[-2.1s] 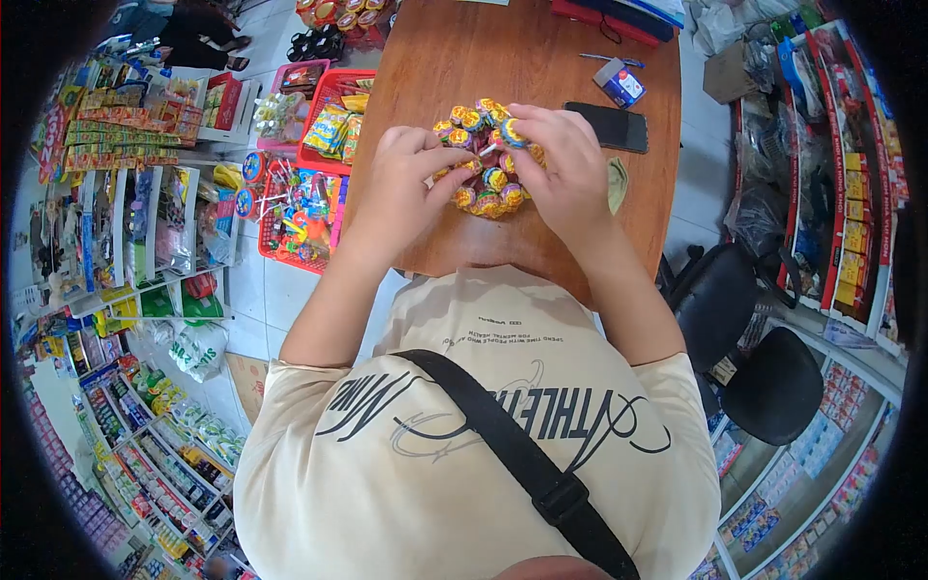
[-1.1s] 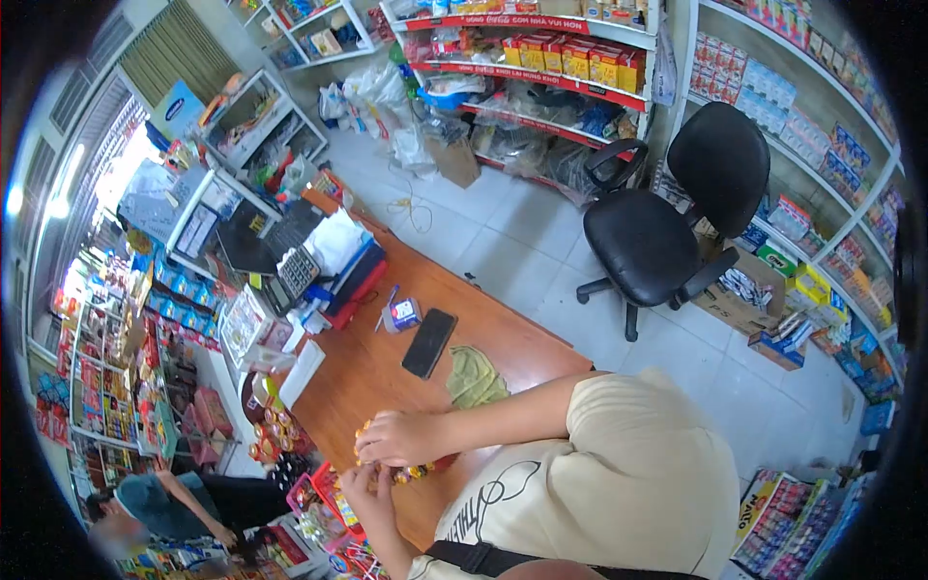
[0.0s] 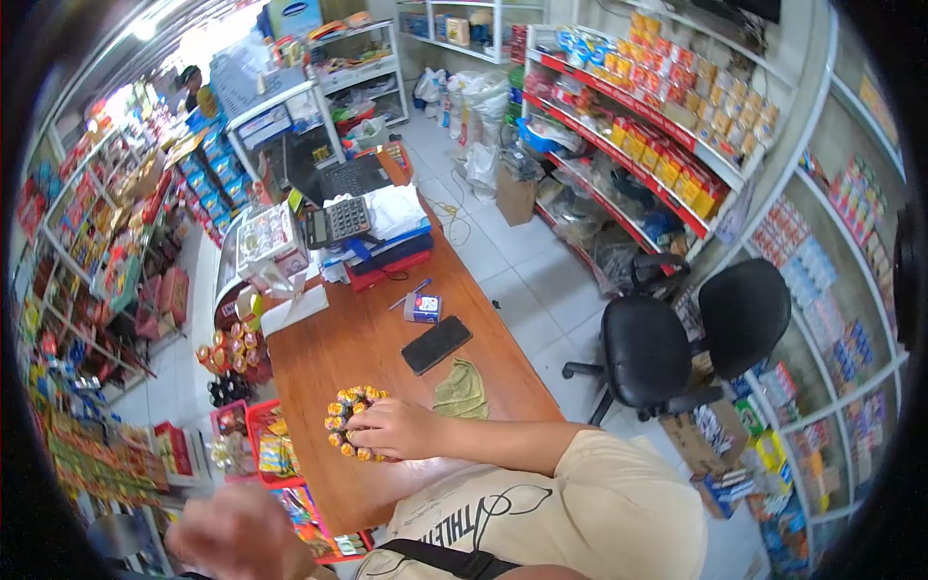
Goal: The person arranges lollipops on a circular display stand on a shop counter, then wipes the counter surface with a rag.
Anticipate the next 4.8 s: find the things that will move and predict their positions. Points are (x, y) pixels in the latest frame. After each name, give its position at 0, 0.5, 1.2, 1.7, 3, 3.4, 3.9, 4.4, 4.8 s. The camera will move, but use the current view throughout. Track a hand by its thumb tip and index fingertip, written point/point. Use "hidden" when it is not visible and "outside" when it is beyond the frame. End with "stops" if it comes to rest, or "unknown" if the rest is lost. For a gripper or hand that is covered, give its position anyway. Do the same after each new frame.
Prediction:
yellow and green wrapped lollipop: hidden hidden (435, 318) (430, 309) (451, 314) (451, 318) (377, 421) (433, 413) (379, 435)
yellow and blue wrapped lollipop: hidden hidden hidden hidden hidden hidden (301, 451) (414, 413) (360, 439)
yellow and purple wrapped lollipop: hidden hidden hidden hidden hidden hidden (291, 463) (327, 460) (315, 460)

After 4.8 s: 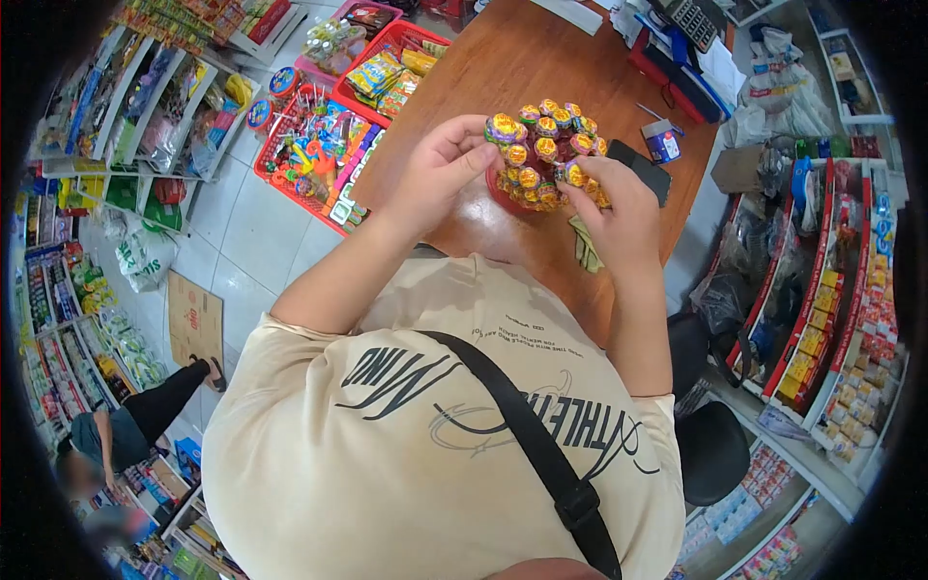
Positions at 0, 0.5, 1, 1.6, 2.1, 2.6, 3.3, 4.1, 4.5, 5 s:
yellow and blue wrapped lollipop: (574, 173) (564, 160) (557, 166) (554, 158) (557, 154) (554, 154) (558, 156) (561, 149) (561, 153) (546, 161)
yellow and purple wrapped lollipop: (502, 129) (486, 138) (545, 136) (525, 134) stops
left hand: (491, 148)/(502, 127) (501, 154)/(501, 119) (545, 150)/(548, 125) (541, 146)/(534, 126) (537, 144)/(530, 126) (536, 143)/(530, 124) (541, 144)/(535, 121) (539, 142)/(532, 126) stops
right hand: (566, 188)/(583, 161) (555, 173)/(570, 151) (550, 180)/(559, 158) (547, 169)/(562, 156) (550, 167)/(563, 151) (549, 166)/(563, 157) (553, 171)/(566, 159) (562, 163)/(564, 142) (560, 165)/(564, 146) (551, 175)/(550, 155)

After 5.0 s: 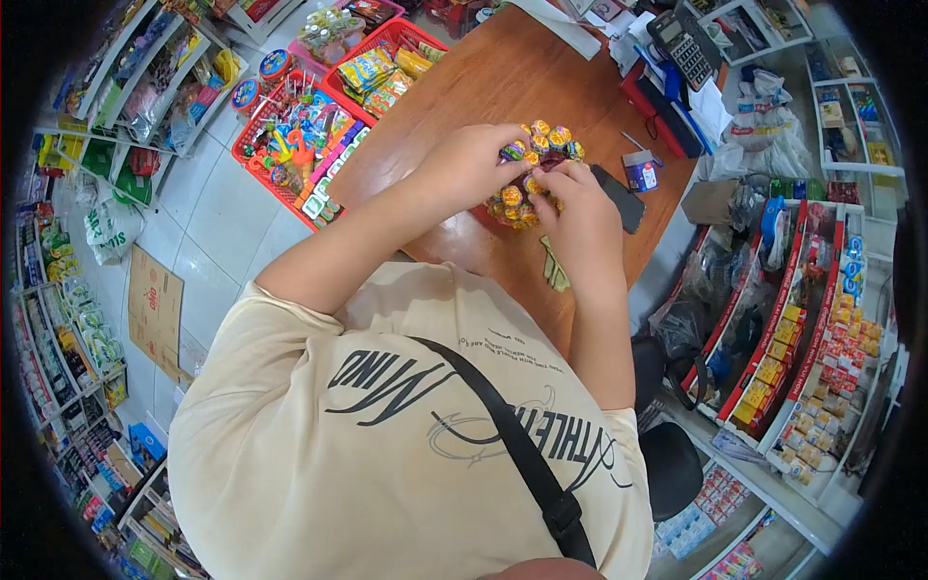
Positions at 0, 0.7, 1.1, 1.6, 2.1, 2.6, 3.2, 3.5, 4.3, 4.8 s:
yellow and green wrapped lollipop: hidden hidden hidden hidden hidden hidden (577, 213) (589, 208) (600, 226) (607, 236)
yellow and blue wrapped lollipop: (534, 183) (543, 176) (554, 170) (548, 174) (533, 171) (543, 181) (554, 193) (563, 187) (547, 191) (570, 209)
yellow and purple wrapped lollipop: (513, 151) (512, 151) (510, 151) (507, 150) (507, 148) (510, 156) (514, 166) (516, 168) (524, 165) (530, 162)
left hand: (527, 165)/(520, 145) (525, 167)/(520, 146) (526, 167)/(523, 148) (521, 165)/(519, 149) (520, 163)/(521, 144) (527, 185)/(543, 163) (519, 178)/(530, 152) (523, 180)/(532, 154) (516, 187)/(533, 165) (536, 191)/(559, 146)
right hand: (537, 197)/(539, 177) (545, 189)/(549, 170) (560, 183)/(561, 163) (556, 184)/(552, 164) (547, 184)/(540, 163) (545, 186)/(558, 159) (557, 207)/(558, 180) (563, 200)/(566, 176) (550, 204)/(554, 175) (578, 221)/(590, 193)

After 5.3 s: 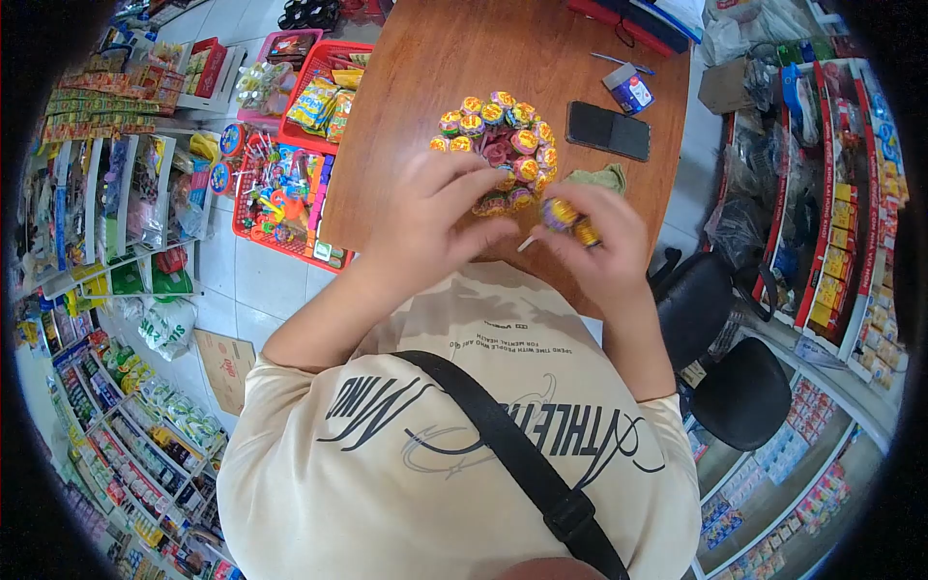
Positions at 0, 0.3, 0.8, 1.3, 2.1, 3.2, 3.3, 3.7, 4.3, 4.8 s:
yellow and green wrapped lollipop: (586, 231) (622, 179) (550, 143) (561, 128) (579, 104) (511, 149) (505, 154) (539, 203) (667, 152) (655, 111)
yellow and blue wrapped lollipop: (558, 213) (601, 150) (515, 116) (491, 121) hidden hidden hidden hidden hidden hidden
left hand: (503, 228)/(504, 171) (489, 210)/(496, 175) (487, 210)/(492, 178) (459, 165)/(460, 133) (490, 151)/(490, 114) (424, 198)/(428, 167) (452, 215)/(458, 189) (357, 184)/(364, 180) (272, 176)/(263, 172) (253, 155)/(252, 158)
right hand: (540, 232)/(551, 185) (572, 167)/(592, 126) (513, 135)/(509, 99) (499, 141)/(485, 111) (561, 113)/(571, 82) (515, 148)/(496, 112) (505, 174)/(484, 136) (529, 225)/(520, 178) (672, 149)/(662, 138) (654, 110)/(652, 100)

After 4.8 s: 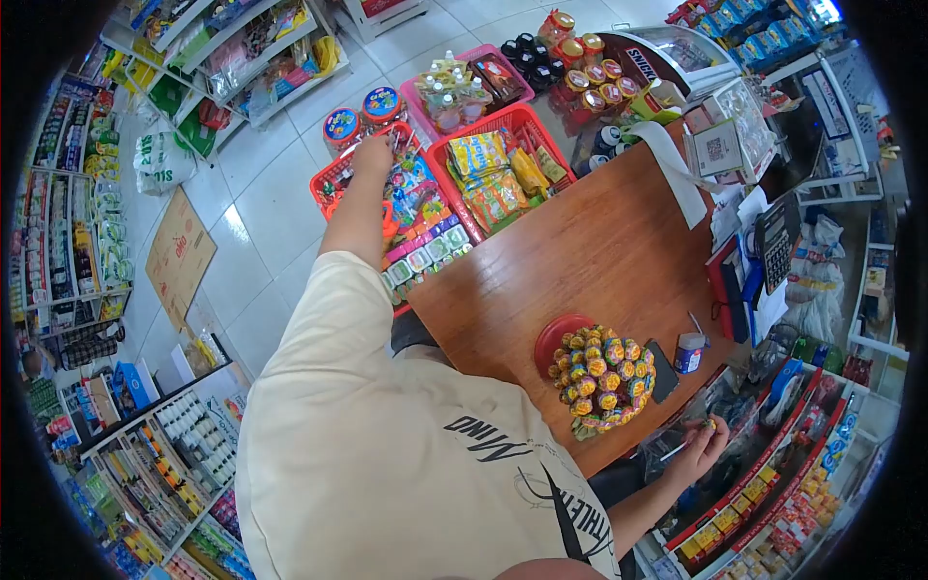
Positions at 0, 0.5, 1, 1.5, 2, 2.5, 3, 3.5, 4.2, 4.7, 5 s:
yellow and green wrapped lollipop: (708, 425) (696, 444) (677, 486) (658, 443) (655, 429) (649, 422) (660, 430) (678, 436) hidden hidden hidden
yellow and pink wrapped lollipop: hidden (612, 279) (678, 468) (662, 429) (654, 415) (647, 409) (645, 411) hidden hidden hidden hidden
left hand: (391, 140)/(386, 139) (570, 255)/(567, 251) (649, 421)/(659, 394) (597, 427)/(614, 410) (613, 425)/(638, 406) (610, 419)/(635, 401) (608, 420)/(633, 398) (485, 263)/(480, 239) (390, 157)/(392, 146) (404, 129)/(402, 129) (506, 220)/(515, 213)
right hand: (708, 426)/(711, 416) (680, 432)/(698, 419) (663, 470)/(684, 461) (651, 436)/(665, 421) (647, 420)/(660, 405) (640, 413)/(649, 407) (647, 424)/(665, 407) (669, 429)/(680, 415) (692, 396)/(692, 389) (689, 401)/(690, 393) (686, 427)/(690, 419)

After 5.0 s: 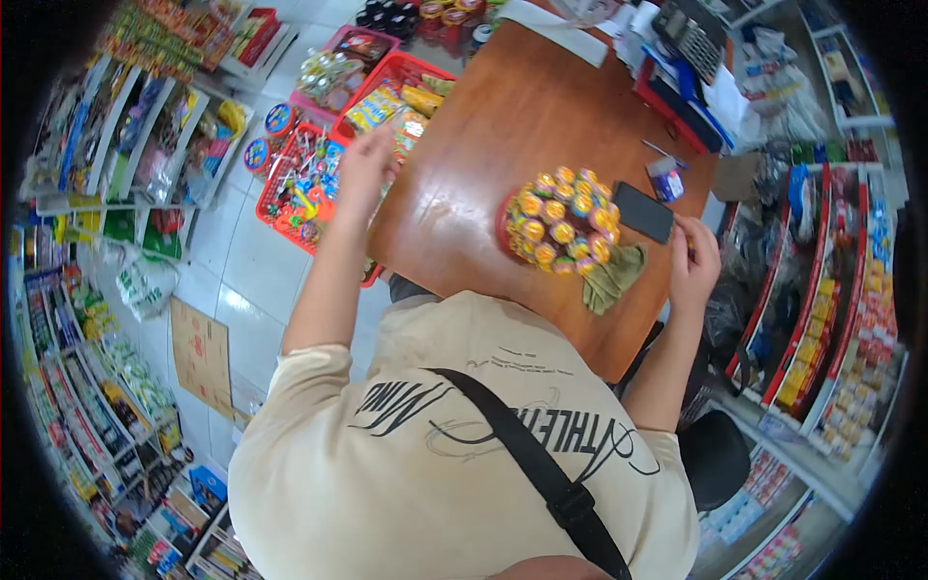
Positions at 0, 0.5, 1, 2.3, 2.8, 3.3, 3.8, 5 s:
yellow and green wrapped lollipop: hidden hidden (700, 308) hidden (669, 292) (678, 244) hidden hidden
yellow wrapped lollipop: (399, 146) (562, 220) (584, 229) (589, 237) (587, 236) hidden hidden hidden
left hand: (382, 131)/(391, 123) (559, 227)/(586, 203) (577, 240)/(595, 221) (576, 251)/(594, 233) (561, 247)/(573, 231) (312, 177)/(308, 174) (301, 184)/(301, 187) (309, 189)/(301, 190)
right hand: (680, 230)/(679, 220) (690, 290)/(690, 280) (693, 295)/(693, 286) (680, 277)/(679, 268) (661, 275)/(660, 261) (671, 246)/(676, 220) (662, 214)/(657, 189) (673, 255)/(672, 234)

